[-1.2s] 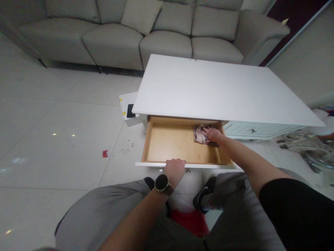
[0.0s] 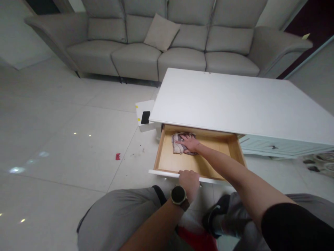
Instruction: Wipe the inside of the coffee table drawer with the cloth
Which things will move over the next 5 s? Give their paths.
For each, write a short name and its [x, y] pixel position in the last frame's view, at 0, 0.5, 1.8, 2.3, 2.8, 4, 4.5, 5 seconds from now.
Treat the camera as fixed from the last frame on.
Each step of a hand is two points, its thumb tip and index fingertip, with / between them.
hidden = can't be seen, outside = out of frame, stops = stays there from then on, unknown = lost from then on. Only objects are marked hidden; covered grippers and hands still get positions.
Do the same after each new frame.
patterned pink and beige cloth: [183, 144] [173, 147] [211, 160] [219, 161] [219, 159] [192, 144] [174, 142] [172, 156]
right hand: [184, 153]/[176, 141] [171, 158]/[164, 145] [211, 171]/[202, 156] [222, 171]/[212, 157] [222, 170]/[212, 156] [191, 154]/[184, 142] [170, 151]/[165, 139] [170, 170]/[162, 155]

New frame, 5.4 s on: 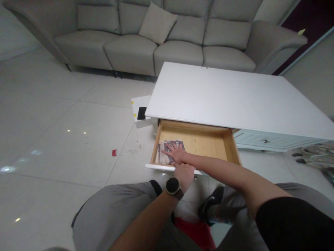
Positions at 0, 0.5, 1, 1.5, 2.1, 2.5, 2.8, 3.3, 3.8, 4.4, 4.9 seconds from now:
patterned pink and beige cloth: [170, 153] [197, 154] [216, 157] [215, 152] [213, 141] [210, 141] [198, 140] [173, 138] [171, 138] [169, 148] [169, 150]
right hand: [171, 165]/[161, 151] [197, 165]/[189, 150] [218, 168]/[208, 154] [216, 162]/[208, 150] [213, 150]/[207, 139] [210, 151]/[203, 139] [198, 150]/[191, 138] [170, 148]/[165, 135] [167, 149]/[162, 135] [165, 160]/[160, 145] [168, 162]/[161, 147]

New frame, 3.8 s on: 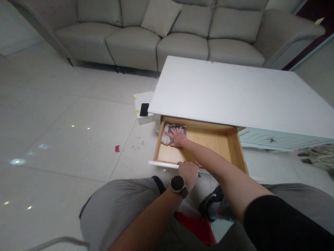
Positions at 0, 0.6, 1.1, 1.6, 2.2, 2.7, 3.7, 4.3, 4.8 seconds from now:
patterned pink and beige cloth: [174, 135] [172, 145] [172, 147] [186, 150] [215, 155] [218, 146] [185, 136] [173, 136] [171, 149]
right hand: [169, 146]/[165, 132] [167, 157]/[163, 142] [170, 159]/[163, 144] [188, 161]/[178, 147] [217, 166]/[207, 151] [218, 158]/[211, 144] [184, 145]/[178, 133] [169, 145]/[165, 132] [171, 162]/[162, 148]

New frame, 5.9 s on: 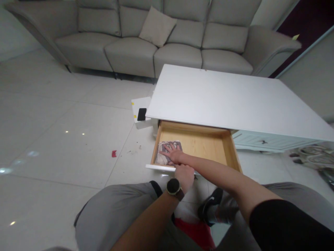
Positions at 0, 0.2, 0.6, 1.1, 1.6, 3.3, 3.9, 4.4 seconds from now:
patterned pink and beige cloth: [169, 153] [169, 153] [170, 153] [184, 154] [200, 156] hidden [171, 131] [161, 139]

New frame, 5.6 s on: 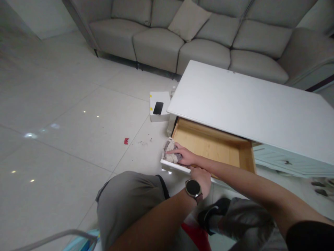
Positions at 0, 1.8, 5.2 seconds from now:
patterned pink and beige cloth: [172, 151] [240, 177] hidden
left hand: [205, 178]/[204, 177] [205, 176]/[206, 177] [224, 202]/[233, 190]
right hand: [173, 162]/[166, 154] [238, 175]/[237, 172] unknown

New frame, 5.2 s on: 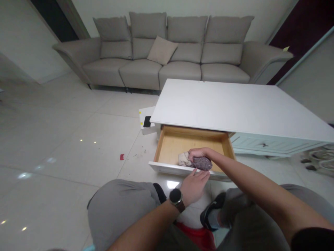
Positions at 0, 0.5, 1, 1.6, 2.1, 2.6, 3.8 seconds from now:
patterned pink and beige cloth: hidden [225, 166] [236, 167] [243, 170] [222, 165] [200, 161] [161, 135]
left hand: [206, 186]/[212, 174] [204, 188]/[212, 174] [204, 188]/[211, 174] [207, 187]/[212, 174] [209, 191]/[215, 183] [209, 190]/[215, 186] [210, 184]/[214, 178]

